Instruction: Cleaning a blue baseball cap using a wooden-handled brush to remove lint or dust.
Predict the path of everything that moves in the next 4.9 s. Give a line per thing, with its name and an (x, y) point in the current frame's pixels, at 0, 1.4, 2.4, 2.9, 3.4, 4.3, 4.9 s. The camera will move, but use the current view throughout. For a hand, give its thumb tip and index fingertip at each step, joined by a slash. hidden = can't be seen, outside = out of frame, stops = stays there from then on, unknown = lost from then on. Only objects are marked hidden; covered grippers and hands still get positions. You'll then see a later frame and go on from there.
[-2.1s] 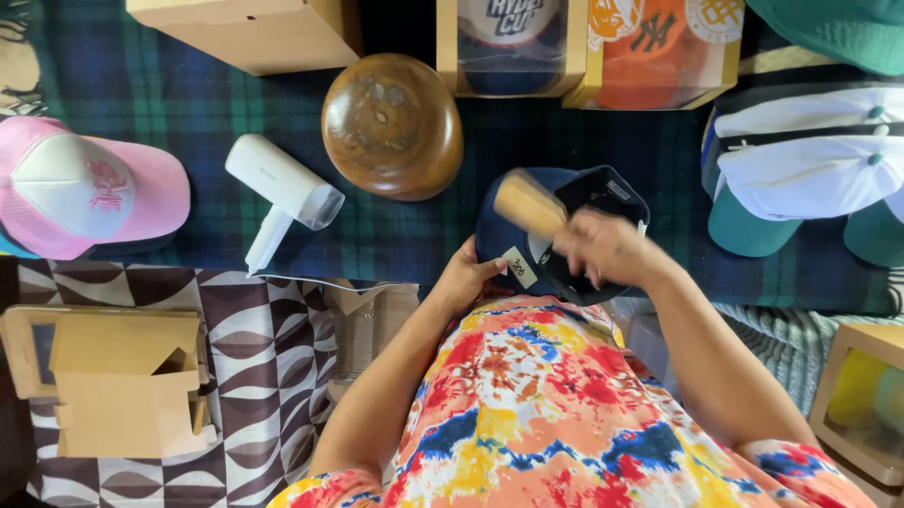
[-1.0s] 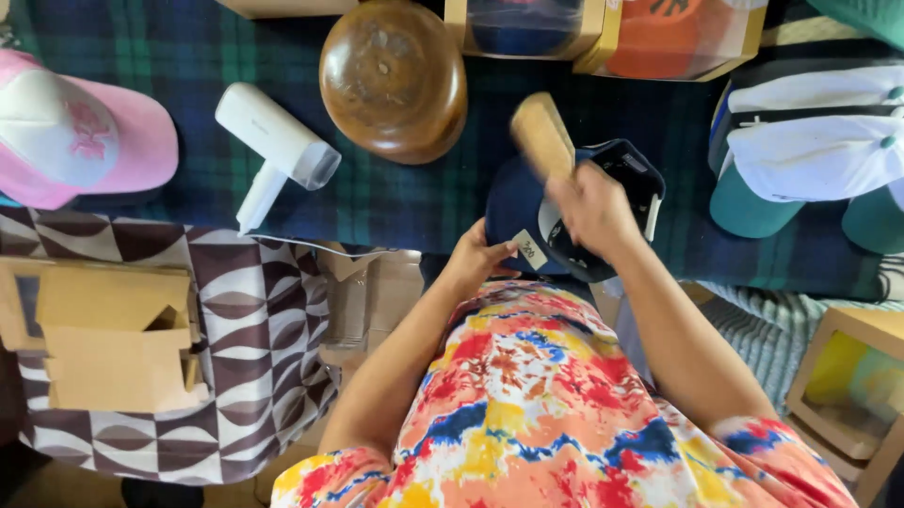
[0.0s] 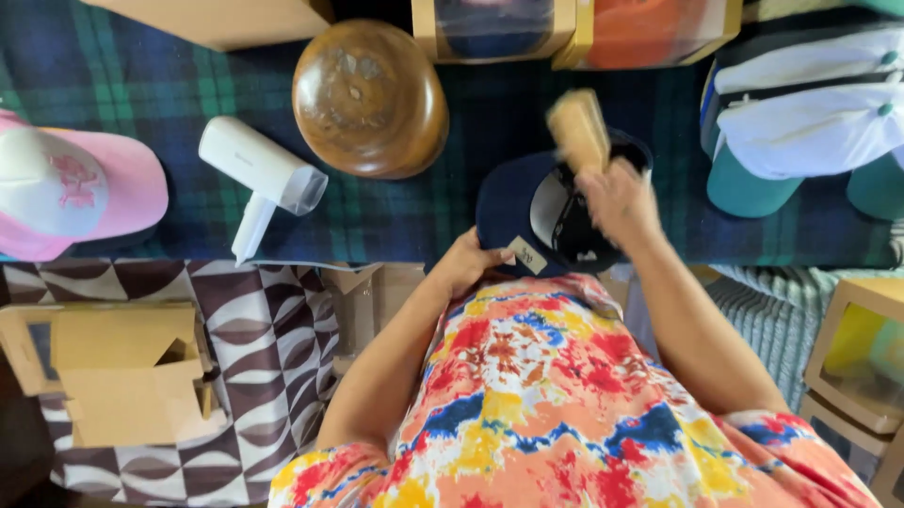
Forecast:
wooden-handled brush: (582, 135) (510, 207) (509, 240) (587, 114) (505, 242) (587, 124) (524, 189)
right hand: (575, 170)/(598, 186) (533, 229)/(563, 219) (533, 257)/(569, 241) (586, 155)/(610, 178) (530, 264)/(558, 249) (583, 159)/(594, 192) (545, 214)/(577, 211)

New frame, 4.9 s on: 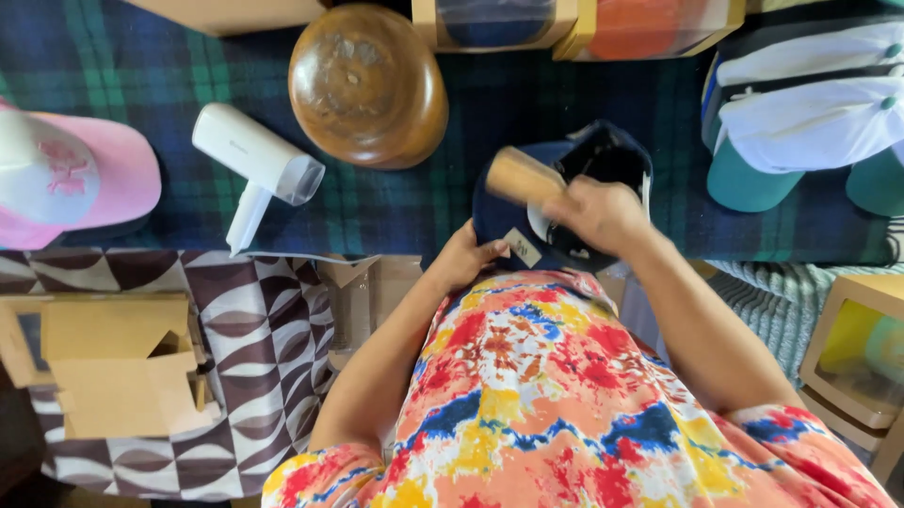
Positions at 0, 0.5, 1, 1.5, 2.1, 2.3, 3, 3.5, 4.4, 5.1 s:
navy blue baseball cap: (565, 195) (564, 202) (570, 189) (562, 198) (565, 196) (575, 179) (571, 138) (549, 145) (557, 152) (552, 157)
wooden-handled brush: (527, 181) (531, 152) (511, 181) (554, 131) (592, 107) (501, 229) (667, 127) (637, 157) (560, 241) (558, 250)
left hand: (506, 244)/(498, 225) (514, 246)/(508, 229) (518, 248)/(511, 235) (520, 244)/(512, 233) (518, 245)/(509, 233) (513, 244)/(511, 237) (525, 178)/(512, 164) (523, 207)/(518, 189) (520, 208)/(518, 198) (507, 206)/(501, 196)
right hand: (547, 207)/(580, 204) (542, 189)/(578, 195) (537, 209)/(566, 207) (560, 172)/(593, 183) (590, 145)/(613, 164) (522, 247)/(551, 242) (654, 168)/(652, 196) (636, 189)/(651, 215) (578, 268)/(599, 271) (569, 275)/(595, 280)

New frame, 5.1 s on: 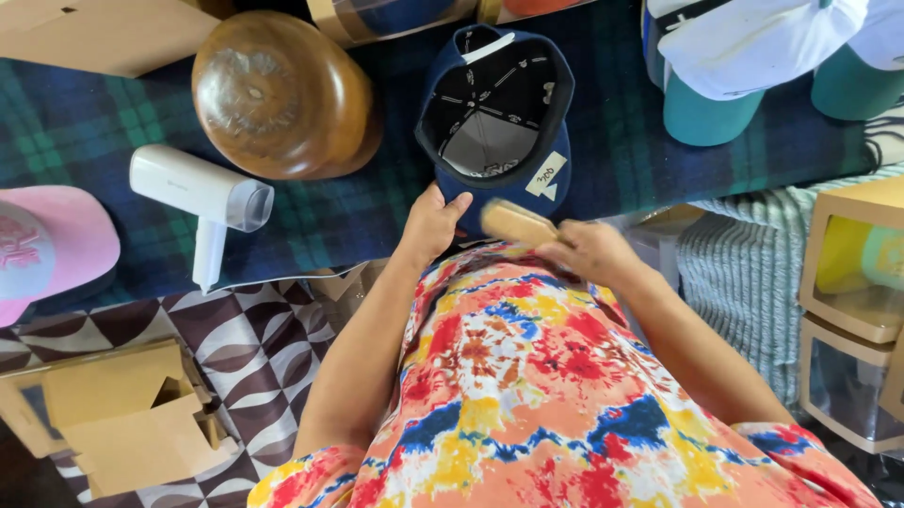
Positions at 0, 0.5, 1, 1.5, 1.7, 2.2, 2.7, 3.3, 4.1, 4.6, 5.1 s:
wooden-handled brush: (523, 226) (590, 125) (538, 211) (573, 170) (539, 193) (592, 158) (489, 172) (505, 169) (498, 142) (515, 155) (487, 152)
left hand: (462, 193)/(456, 183) (469, 199)/(465, 187) (460, 195)/(455, 180) (467, 199)/(463, 187) (475, 197)/(468, 187) (461, 196)/(456, 185) (481, 197)/(471, 183) (478, 196)/(466, 182) stops
right hand: (538, 249)/(567, 249) (593, 157)/(611, 178) (560, 234)/(584, 234) (583, 200)/(603, 207) (558, 221)/(581, 217) (595, 191)/(617, 199) (522, 196)/(508, 176) (537, 191)/(527, 175) (532, 164)/(530, 153) (548, 170)/(552, 162) (514, 164)/(520, 155)

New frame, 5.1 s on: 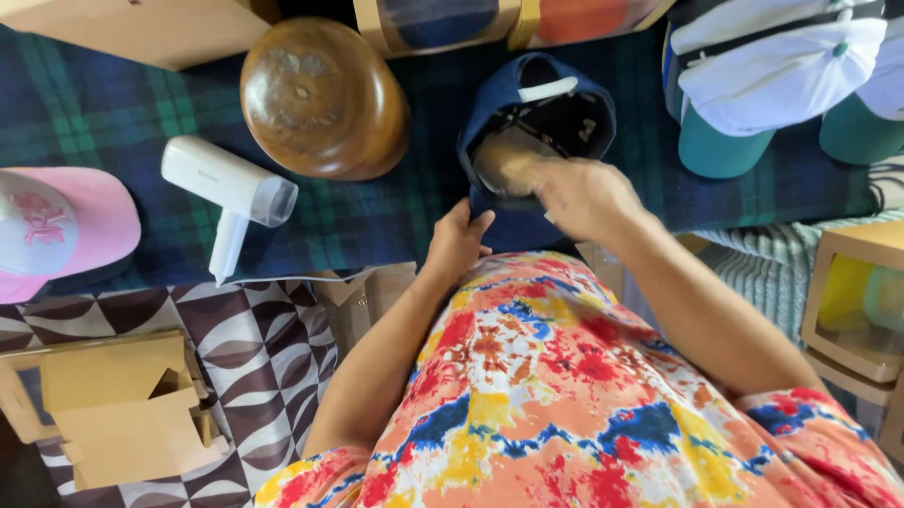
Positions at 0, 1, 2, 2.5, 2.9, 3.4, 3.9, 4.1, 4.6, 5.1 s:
navy blue baseball cap: (535, 141) (539, 142) (525, 138) (532, 159) (536, 145) (511, 136) (499, 139) (506, 134) (499, 146) (517, 146)
wooden-handled brush: (511, 168) (507, 185) (489, 194) (557, 169) (564, 130) (569, 145) (530, 174) (501, 181) (545, 164) (537, 152)
left hand: (494, 211)/(482, 199) (484, 211)/(480, 206) (481, 206)/(479, 200) (470, 210)/(469, 212) (470, 185)/(462, 186) (448, 136)/(433, 108) (446, 200)/(435, 191) (450, 200)/(437, 193) (443, 199)/(433, 195) (469, 189)/(450, 180)
right hand: (537, 181)/(543, 173) (538, 200)/(528, 186) (527, 217)/(514, 198) (580, 183)/(591, 184) (584, 165)/(584, 133) (592, 171)/(592, 152) (562, 211)/(560, 205) (522, 214)/(527, 207) (568, 192)/(577, 189) (554, 191)/(569, 189)

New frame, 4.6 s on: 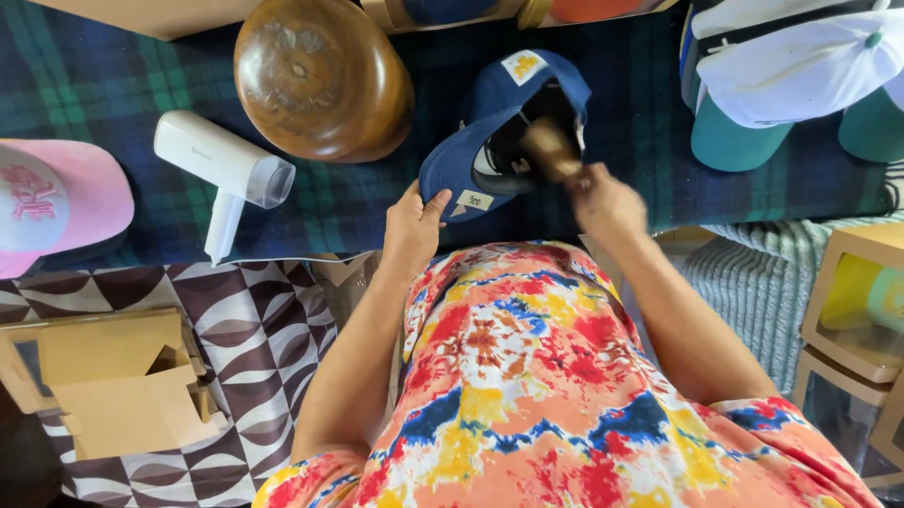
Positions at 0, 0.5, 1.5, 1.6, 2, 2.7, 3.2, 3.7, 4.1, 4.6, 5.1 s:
navy blue baseball cap: (506, 133) (525, 134) (524, 140) (529, 140) (527, 138) (527, 141) (537, 144) (530, 110) (545, 118) (553, 130) (552, 128)
wooden-handled brush: (552, 151) (545, 139) (562, 141) (513, 191) (535, 183) (574, 138) (522, 184) (557, 186) (535, 161) (530, 171) (572, 155)
left hand: (445, 187)/(436, 181) (473, 177)/(454, 167) (466, 189)/(452, 178) (476, 193)/(463, 180) (469, 189)/(455, 177) (471, 185)/(448, 169) (479, 195)/(459, 190) (472, 81)/(457, 60) (531, 95)/(508, 70) (532, 110)/(513, 110) (552, 113)/(547, 98)
right hand: (575, 182)/(584, 179) (561, 181)/(576, 179) (561, 179)/(584, 189) (522, 216)/(541, 219) (555, 215)/(574, 219) (580, 170)/(598, 182) (529, 210)/(546, 214) (576, 210)/(591, 233) (568, 201)/(573, 171) (556, 201)/(564, 185) (588, 194)/(599, 196)

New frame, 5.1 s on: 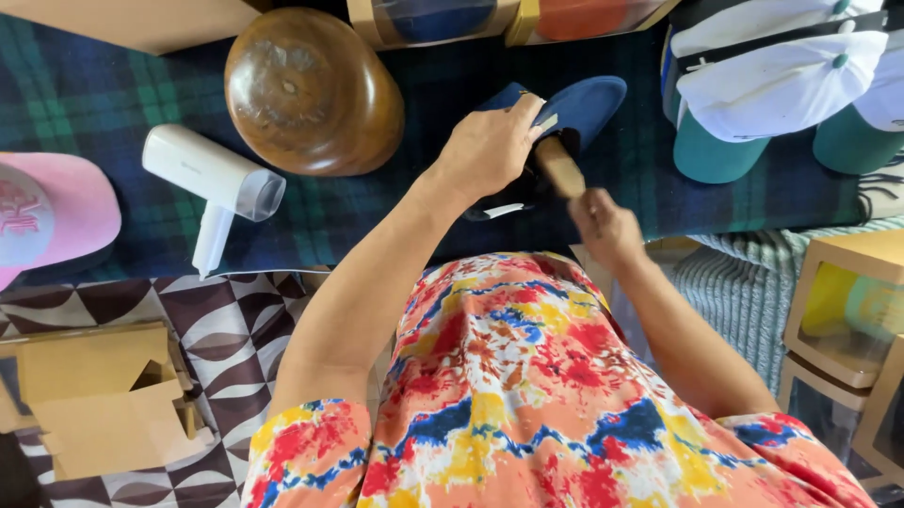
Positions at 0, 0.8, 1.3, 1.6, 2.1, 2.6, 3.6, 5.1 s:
navy blue baseball cap: (540, 144) (550, 139) (553, 142) (550, 145) (560, 154) (568, 161) (537, 145) (541, 147)
wooden-handled brush: (559, 169) (514, 201) (511, 195) (510, 188) (560, 173) (511, 239) (505, 165) (528, 165)
left hand: (540, 130)/(534, 116) (534, 103)/(519, 101) (541, 111)/(526, 105) (539, 113)/(527, 111) (560, 122)/(549, 120) (562, 125)/(553, 122) (498, 118)/(495, 113) (504, 119)/(493, 118)
right hand: (575, 207)/(586, 209) (541, 230)/(543, 222) (537, 234)/(538, 231) (531, 217)/(523, 209) (573, 213)/(582, 222) (538, 265)/(559, 257) (527, 198)/(548, 198) (542, 200)/(553, 201)

